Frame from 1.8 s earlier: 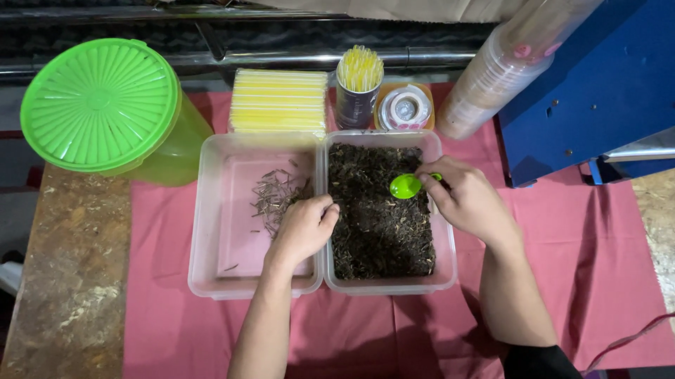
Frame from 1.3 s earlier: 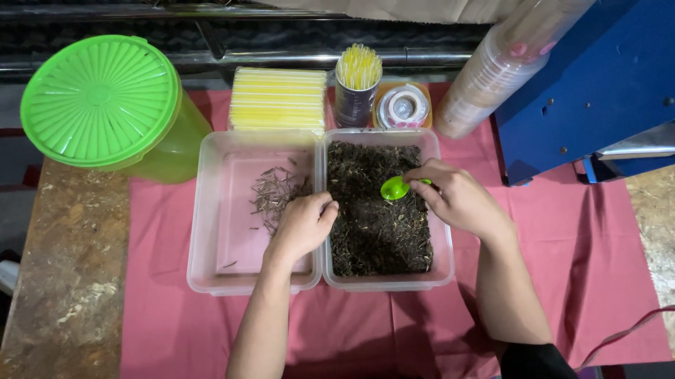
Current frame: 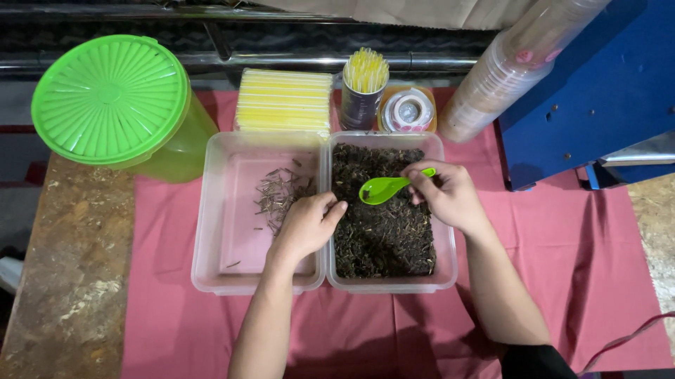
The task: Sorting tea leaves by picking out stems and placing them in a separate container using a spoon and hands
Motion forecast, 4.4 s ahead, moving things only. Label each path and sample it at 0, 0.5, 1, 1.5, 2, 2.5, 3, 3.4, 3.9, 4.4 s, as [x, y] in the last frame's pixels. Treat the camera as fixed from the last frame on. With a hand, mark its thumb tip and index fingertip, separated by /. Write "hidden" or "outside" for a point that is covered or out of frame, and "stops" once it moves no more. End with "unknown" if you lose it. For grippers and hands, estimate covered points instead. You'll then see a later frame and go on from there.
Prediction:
green plastic spoon: [390, 186] [373, 189] [372, 188] [389, 177] [383, 176] [384, 193] [370, 182] [374, 177] [373, 178] [373, 189]
left hand: [343, 206]/[337, 217] [349, 202]/[339, 208] [347, 203]/[343, 207] [341, 205]/[342, 209] [334, 204]/[336, 206] [332, 198]/[334, 204] [334, 199]/[334, 202] [299, 202]/[296, 202] [285, 208]/[279, 209] [333, 214]/[333, 201]
right hand: [413, 175]/[402, 175] [394, 184]/[384, 180] [394, 185]/[384, 181] [401, 179]/[394, 173] [389, 192]/[386, 183] [393, 184]/[387, 182] [384, 188]/[377, 182] [389, 186]/[382, 180] stops

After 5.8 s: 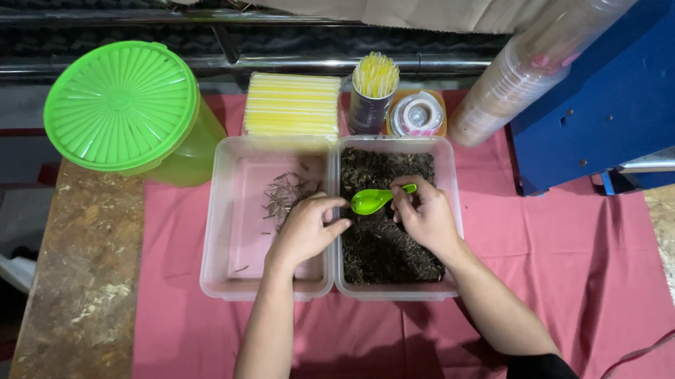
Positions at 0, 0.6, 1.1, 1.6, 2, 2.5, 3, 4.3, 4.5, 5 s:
green plastic spoon: [378, 198] [378, 199] [377, 199] [374, 204] [379, 197] [384, 195] [382, 201] [398, 186] [395, 198] [392, 200]
left hand: [347, 225]/[347, 204] [349, 228]/[349, 207] [344, 211]/[343, 205] [346, 214]/[346, 216] [340, 208]/[345, 206] [342, 207]/[345, 201] [343, 208]/[345, 204] [305, 213]/[302, 212] [316, 212]/[312, 209] [347, 221]/[342, 223]
right hand: [397, 191]/[389, 189] [399, 191]/[392, 188] [403, 190]/[394, 187] [394, 195]/[388, 193] [408, 190]/[399, 182] [391, 197]/[386, 191] [384, 200]/[382, 194] [414, 180]/[405, 177] [413, 192]/[404, 189] [403, 191]/[398, 190]

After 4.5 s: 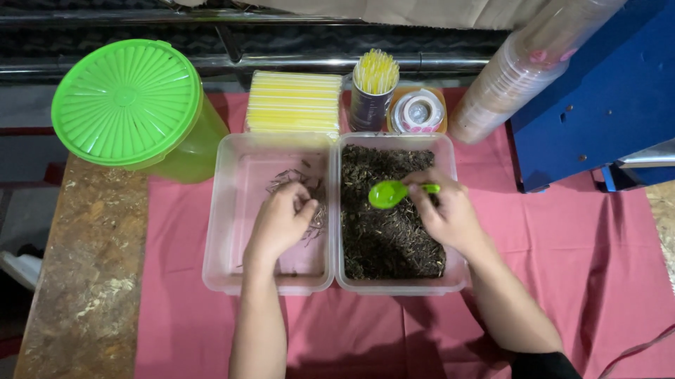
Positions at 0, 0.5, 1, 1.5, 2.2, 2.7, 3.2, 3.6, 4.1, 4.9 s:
green plastic spoon: [395, 193] [392, 196] [388, 198] [395, 190] [400, 198] [436, 191] [421, 201] [414, 198] [382, 204] [377, 202]
left hand: [317, 208]/[314, 204] [348, 216]/[343, 218] [347, 216]/[342, 218] [348, 217]/[341, 218] [346, 215]/[343, 216] [346, 215]/[343, 217] [345, 215]/[341, 217] [345, 214]/[341, 217] [348, 210]/[348, 215] [348, 216]/[347, 218]
right hand: [413, 187]/[404, 184] [403, 186]/[399, 185] [399, 187]/[394, 187] [406, 181]/[401, 179] [404, 182]/[400, 187] [443, 178]/[439, 174] [425, 184]/[425, 187] [423, 180]/[417, 188] [397, 187]/[388, 194] [391, 190]/[383, 191]

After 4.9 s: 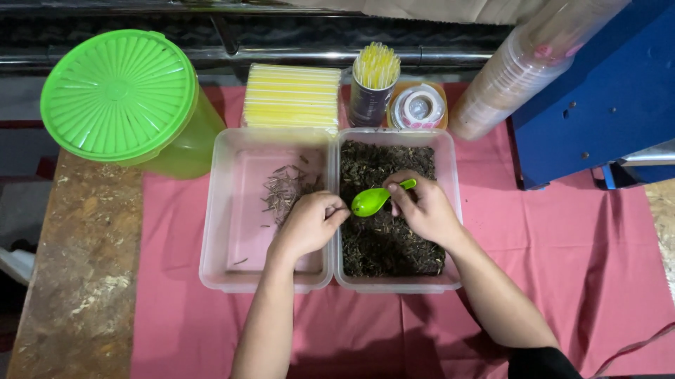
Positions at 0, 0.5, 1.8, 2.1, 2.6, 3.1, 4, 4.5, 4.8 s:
green plastic spoon: [377, 199] [385, 180] [385, 205] [410, 182] [415, 171] [397, 189] [414, 179] [409, 186] [421, 176]
right hand: [391, 187]/[383, 188] [399, 183]/[391, 178] [399, 211]/[391, 209] [428, 187]/[419, 182] [435, 183]/[423, 171] [413, 198]/[404, 190] [428, 196]/[418, 185] [412, 198]/[404, 195] [437, 192]/[427, 186]

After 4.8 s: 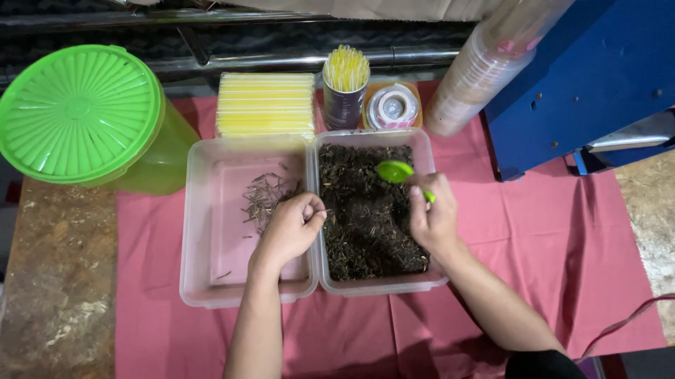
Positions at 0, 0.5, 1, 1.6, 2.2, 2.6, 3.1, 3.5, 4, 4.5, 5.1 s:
green plastic spoon: [400, 174] [377, 180] [403, 170] [387, 181] [399, 175] [401, 193] [391, 193] [392, 189] [414, 192] [393, 210] [424, 235]
right hand: [416, 189]/[406, 183] [388, 200]/[379, 191] [403, 183]/[401, 180] [395, 189]/[385, 185] [406, 188]/[401, 182] [397, 197]/[400, 198] [400, 192]/[392, 192] [407, 207]/[397, 200] [420, 189]/[421, 190] [387, 194]/[385, 201] [410, 206]/[424, 213]

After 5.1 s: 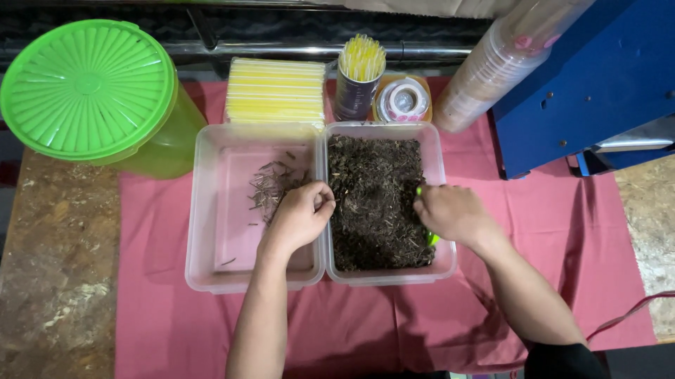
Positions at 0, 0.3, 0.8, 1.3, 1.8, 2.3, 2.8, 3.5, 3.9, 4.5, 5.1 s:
green plastic spoon: [429, 230] [398, 211] [405, 183] [402, 187] [415, 188] [397, 190] [388, 174] [384, 180] [396, 174] [368, 215] [358, 199]
left hand: [330, 206]/[333, 204] [330, 203]/[333, 202] [332, 205]/[333, 202] [331, 205]/[332, 202] [332, 201]/[333, 201] [329, 199]/[332, 197] [331, 201]/[333, 200] [330, 197]/[332, 197] [310, 207]/[311, 201] [325, 216]/[330, 202] [326, 217]/[323, 202]
right hand: [417, 201]/[430, 208] [390, 185]/[394, 196] [408, 175]/[413, 173] [414, 175]/[409, 176] [427, 172]/[421, 178] [412, 176]/[406, 180] [404, 166]/[395, 167] [402, 166]/[393, 172] [413, 160]/[403, 166] [375, 208]/[373, 206] [371, 202]/[365, 199]

